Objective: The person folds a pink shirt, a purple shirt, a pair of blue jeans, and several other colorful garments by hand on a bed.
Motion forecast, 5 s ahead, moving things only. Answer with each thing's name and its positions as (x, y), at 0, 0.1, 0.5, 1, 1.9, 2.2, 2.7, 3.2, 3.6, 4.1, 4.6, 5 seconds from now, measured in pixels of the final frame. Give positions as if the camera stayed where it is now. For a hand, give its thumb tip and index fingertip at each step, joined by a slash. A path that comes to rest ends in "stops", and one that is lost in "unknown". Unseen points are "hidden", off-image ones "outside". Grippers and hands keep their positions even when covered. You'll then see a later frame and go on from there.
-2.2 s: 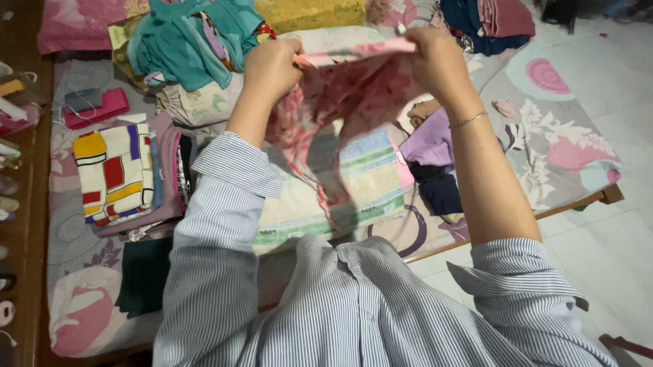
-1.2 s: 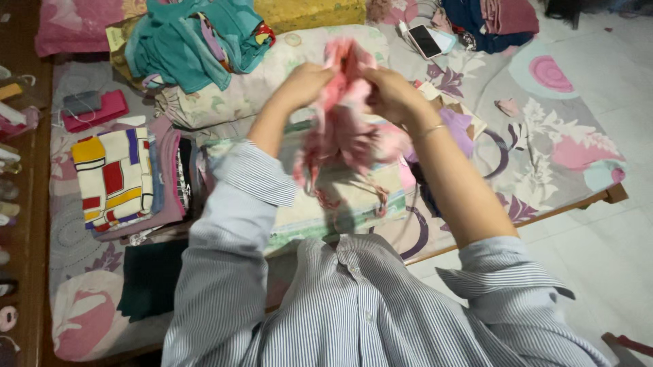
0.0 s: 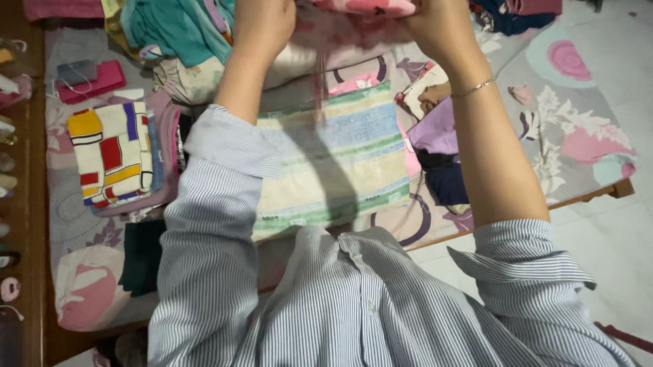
pink floral garment: (352, 18) (347, 23) (336, 132) (331, 134) (346, 130) (352, 126) (323, 115) (189, 107) (135, 125) (130, 134) (133, 156) (133, 156)
right hand: (391, 25)/(400, 9) (384, 39)/(402, 30) (369, 177)/(368, 168) (369, 143)/(358, 132) (358, 141)/(349, 146) (354, 127)/(361, 119) (332, 108)/(327, 98) (200, 93)/(190, 84) (154, 132)/(152, 129) (146, 135)/(132, 114) (156, 143)/(150, 124) (242, 148)/(247, 130)

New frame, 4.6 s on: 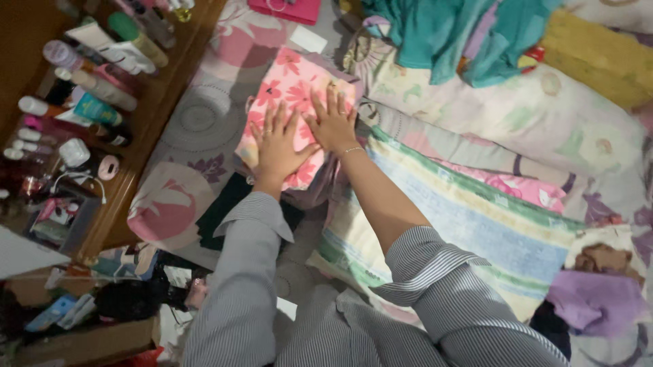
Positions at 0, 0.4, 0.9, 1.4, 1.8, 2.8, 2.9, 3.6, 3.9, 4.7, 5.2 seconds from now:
lilac garment: (597, 303) (597, 303) (597, 303) (584, 317) (599, 320) outside outside outside outside (502, 275) (496, 287)
left hand: (318, 149)/(297, 109) (368, 160)/(362, 132) (493, 269)/(494, 258) (517, 292)/(515, 285) (555, 304)/(568, 269) outside/(651, 359) outside/(635, 363) (595, 324)/(605, 312) (451, 335)/(454, 326) (434, 252)/(422, 245) (441, 253)/(433, 250)
right hand: (307, 120)/(315, 93) (386, 188)/(402, 168) (512, 287)/(514, 282) (561, 309)/(586, 302) (563, 289)/(567, 288) outside outside outside outside (502, 293)/(513, 292) (515, 271)/(510, 263)

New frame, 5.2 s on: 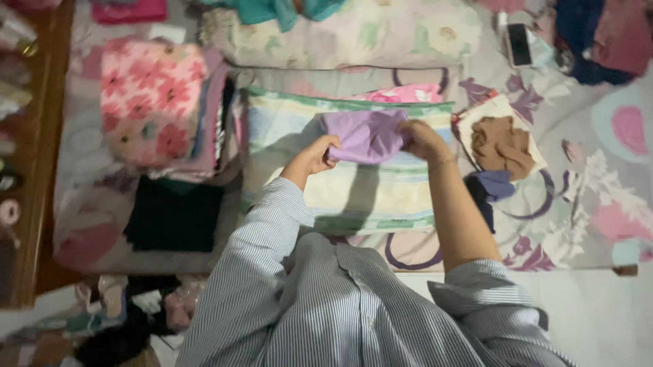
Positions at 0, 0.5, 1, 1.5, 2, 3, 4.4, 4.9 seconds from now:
lilac garment: (365, 136) (150, 25) (150, 65) (178, 125) stops
brown garment: (501, 147) (501, 147) (501, 147) (501, 147) (501, 147) (490, 148) (431, 139) (392, 173)
left hand: (339, 144)/(333, 146) (203, 96)/(189, 76) (193, 100)/(158, 87) (209, 99)/(184, 76) (382, 138)/(385, 132) (470, 176)/(458, 168) (403, 155)/(398, 141) (367, 184)/(361, 180)
right hand: (401, 132)/(396, 128) outside (218, 85)/(219, 53) (236, 103)/(232, 78) (401, 160)/(401, 158) (487, 174)/(507, 172) (457, 161)/(452, 150) (392, 192)/(425, 172)

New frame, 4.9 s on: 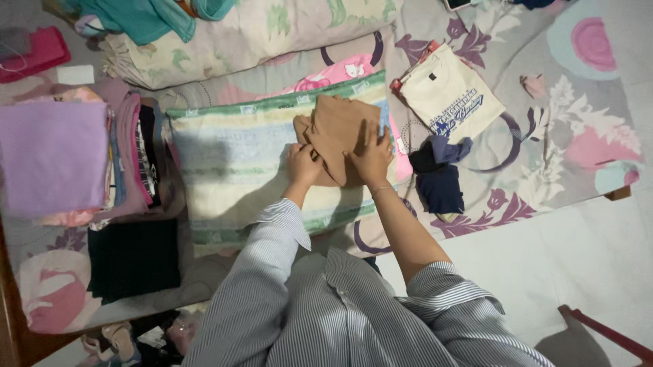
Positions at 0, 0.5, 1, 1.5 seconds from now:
brown garment: (339, 138) (341, 142) (332, 137) (324, 146)
left hand: (322, 156)/(315, 152) (338, 151)/(330, 149) (320, 145)/(322, 147) (313, 172)/(302, 160)
right hand: (347, 156)/(374, 127) (367, 148)/(392, 148) (361, 137)/(360, 135) (362, 143)/(368, 134)

